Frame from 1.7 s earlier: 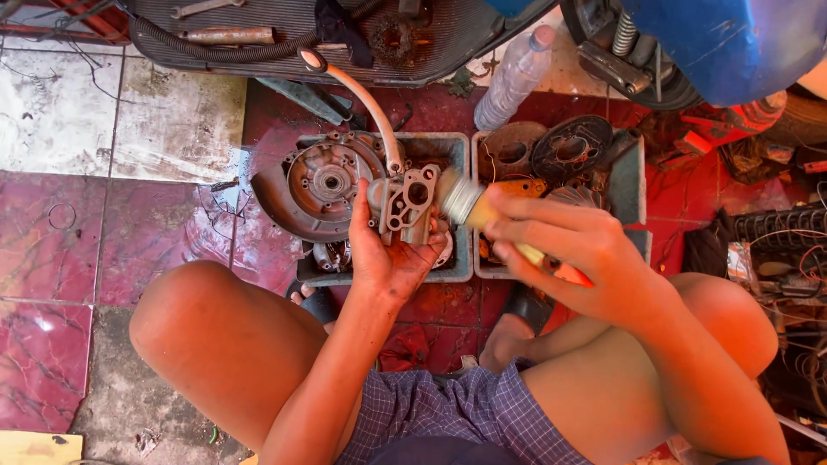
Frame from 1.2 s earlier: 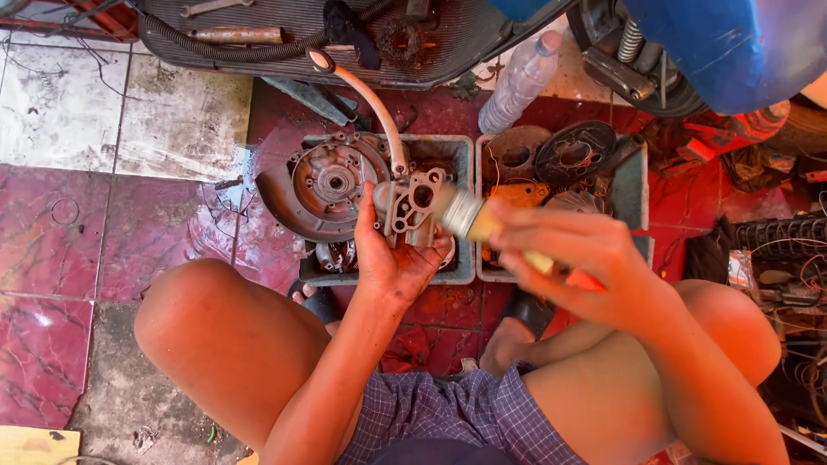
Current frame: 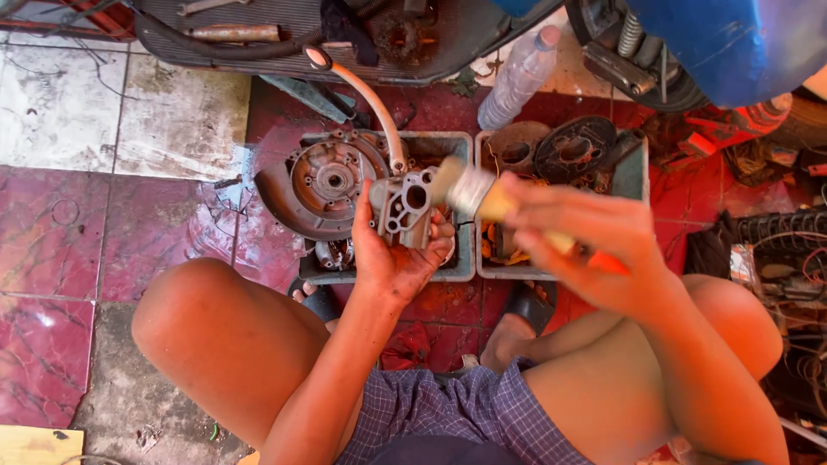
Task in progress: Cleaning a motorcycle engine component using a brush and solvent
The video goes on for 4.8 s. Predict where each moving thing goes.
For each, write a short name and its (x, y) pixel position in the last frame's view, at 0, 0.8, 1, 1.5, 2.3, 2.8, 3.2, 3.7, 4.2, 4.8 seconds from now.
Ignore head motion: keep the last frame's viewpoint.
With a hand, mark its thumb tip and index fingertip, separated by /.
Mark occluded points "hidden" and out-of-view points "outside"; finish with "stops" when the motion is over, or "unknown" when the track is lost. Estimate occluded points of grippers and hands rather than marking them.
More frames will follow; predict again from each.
grey metal engine housing with holes: (406, 208) (415, 214) (408, 199) (402, 201) (407, 204) (403, 201) (405, 190) (398, 183) stops
paintbrush with orange-tipped wooden handle: (513, 212) (548, 203) (502, 219) (502, 228) (503, 228) (503, 226) (505, 225) (500, 221) (468, 243) (464, 248)
left hand: (369, 180)/(426, 197) (374, 183)/(442, 177) (364, 181)/(425, 187) (358, 183)/(417, 184) (364, 185)/(422, 187) (359, 184)/(415, 188) (356, 183)/(402, 178) (351, 183)/(388, 165) (352, 179)/(394, 183) (358, 181)/(392, 189)
right hand: (517, 242)/(507, 227) (557, 208)/(543, 202) (507, 245)/(495, 231) (510, 251)/(495, 240) (506, 256)/(492, 245) (503, 252)/(491, 241) (502, 238)/(495, 229) (495, 236)/(491, 230) (468, 267)/(456, 262) (466, 274)/(456, 266)

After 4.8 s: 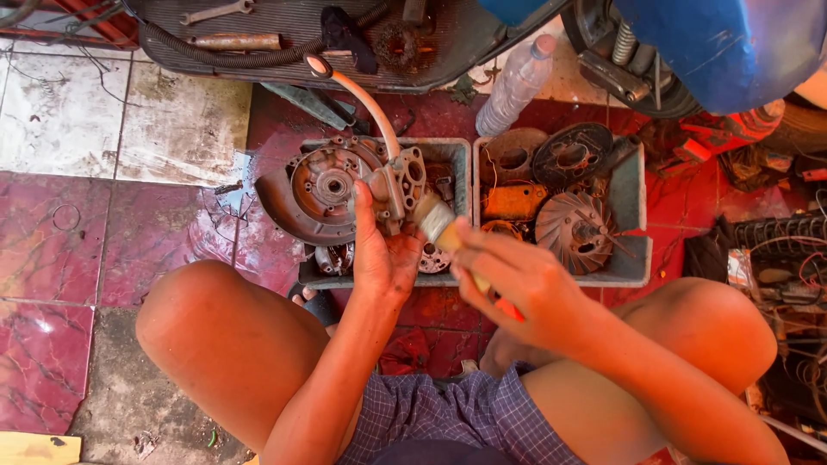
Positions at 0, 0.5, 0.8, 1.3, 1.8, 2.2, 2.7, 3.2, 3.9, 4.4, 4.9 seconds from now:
grey metal engine housing with holes: (397, 189) (396, 191) (393, 192) (392, 194) (391, 198) (392, 198) (389, 198) (389, 194) (400, 189) (413, 199) (416, 210)
paintbrush with orange-tipped wooden handle: (461, 251) (466, 241) (470, 231) (447, 249) (437, 255) (426, 274) (428, 252) (440, 251) (483, 222) (499, 217) (474, 248)
left hand: (355, 184)/(389, 193) (353, 182)/(389, 192) (353, 179)/(388, 189) (354, 185)/(386, 200) (354, 191)/(388, 203) (351, 189)/(390, 198) (353, 190)/(394, 200) (350, 185)/(391, 200) (355, 184)/(393, 195) (368, 182)/(410, 192) (375, 193)/(410, 187)
right hand: (463, 276)/(453, 269) (465, 263)/(455, 254) (463, 251)/(456, 239) (446, 270)/(438, 265) (438, 281)/(427, 266) (425, 293)/(416, 284) (429, 283)/(421, 270) (435, 271)/(429, 265) (481, 227)/(471, 231) (500, 225)/(485, 227) (477, 270)/(462, 267)

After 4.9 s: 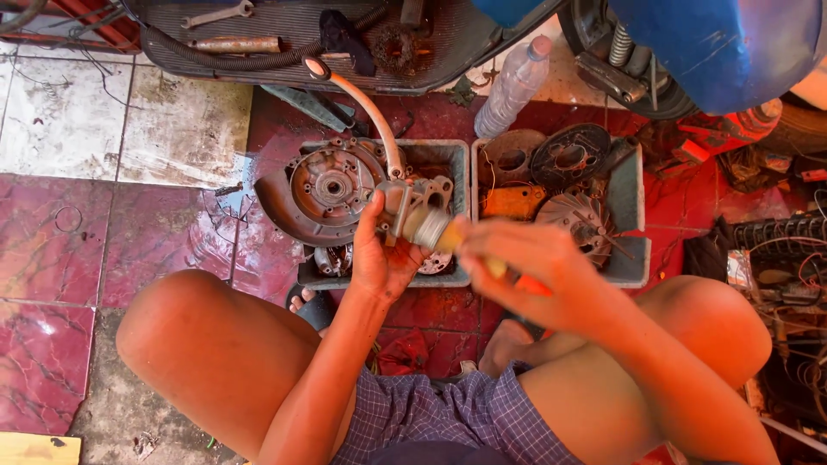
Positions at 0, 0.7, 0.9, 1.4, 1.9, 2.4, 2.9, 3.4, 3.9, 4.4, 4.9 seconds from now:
grey metal engine housing with holes: (415, 211) (408, 221) (416, 226) (421, 225) (425, 237) (429, 250) (432, 252) (437, 250) (438, 249) (431, 241) (436, 246)
paintbrush with orange-tipped wooden handle: (469, 247) (500, 219) (500, 222) (515, 206) (511, 208) (520, 215) (523, 217) (524, 214) (525, 207) (473, 268) (502, 230)
left hand: (373, 193)/(408, 188) (435, 239)/(401, 183) (448, 246)/(409, 185) (445, 242)/(406, 189) (453, 259)/(420, 228) (454, 275)/(418, 249) (457, 276)/(422, 252) (461, 277)/(428, 252) (455, 276)/(427, 246) (452, 262)/(430, 219) (444, 268)/(437, 221)
right hand: (472, 268)/(458, 266) (501, 224)/(489, 223) (499, 229)/(488, 233) (500, 235)/(491, 241) (523, 201)/(515, 205) (534, 208)/(528, 211) (537, 204)/(531, 210) (535, 212)/(529, 214) (532, 202)/(525, 205) (459, 273)/(459, 273) (484, 213)/(478, 219)

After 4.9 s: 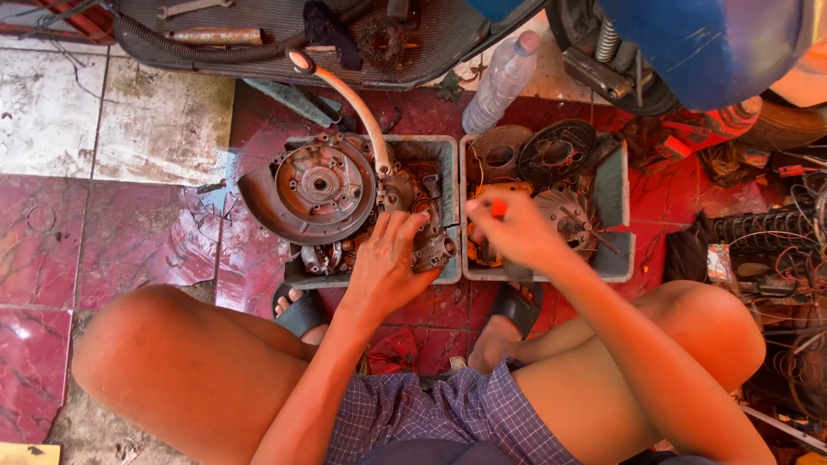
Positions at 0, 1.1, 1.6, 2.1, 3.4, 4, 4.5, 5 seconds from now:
grey metal engine housing with holes: (425, 243) (428, 228) (403, 236) (404, 231) (413, 239) stops
paintbrush with orange-tipped wooden handle: (491, 226) (475, 263) (480, 236) (487, 255) (442, 274) stops
left hand: (433, 265)/(426, 217) (459, 265)/(404, 188) (360, 205)/(407, 199) (369, 200)/(397, 189) (403, 216)/(415, 203) (398, 214)/(410, 199) (390, 212)/(402, 197) (390, 214)/(403, 200)
right hand: (473, 209)/(467, 215) (445, 228)/(450, 228) (445, 234)/(444, 240) (493, 270)/(477, 253) (432, 277)/(438, 291) (424, 286)/(428, 276) (435, 278)/(434, 283) (437, 277)/(434, 282)

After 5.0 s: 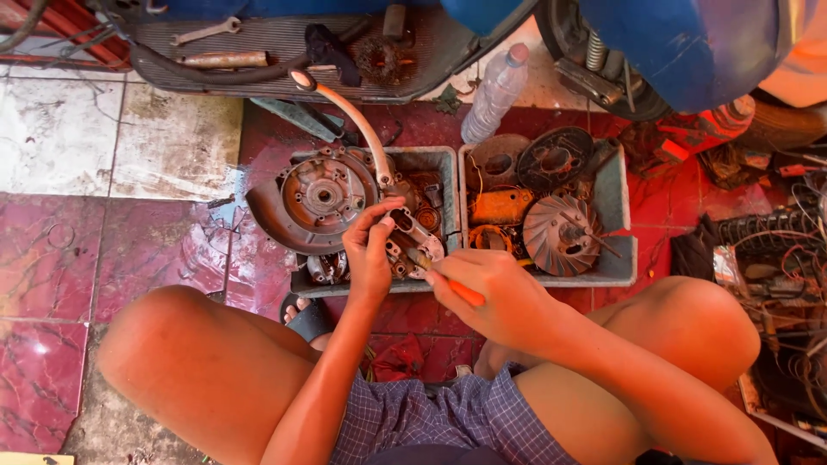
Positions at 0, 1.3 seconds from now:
right hand: (434, 276)/(432, 282) (421, 288)/(427, 286)

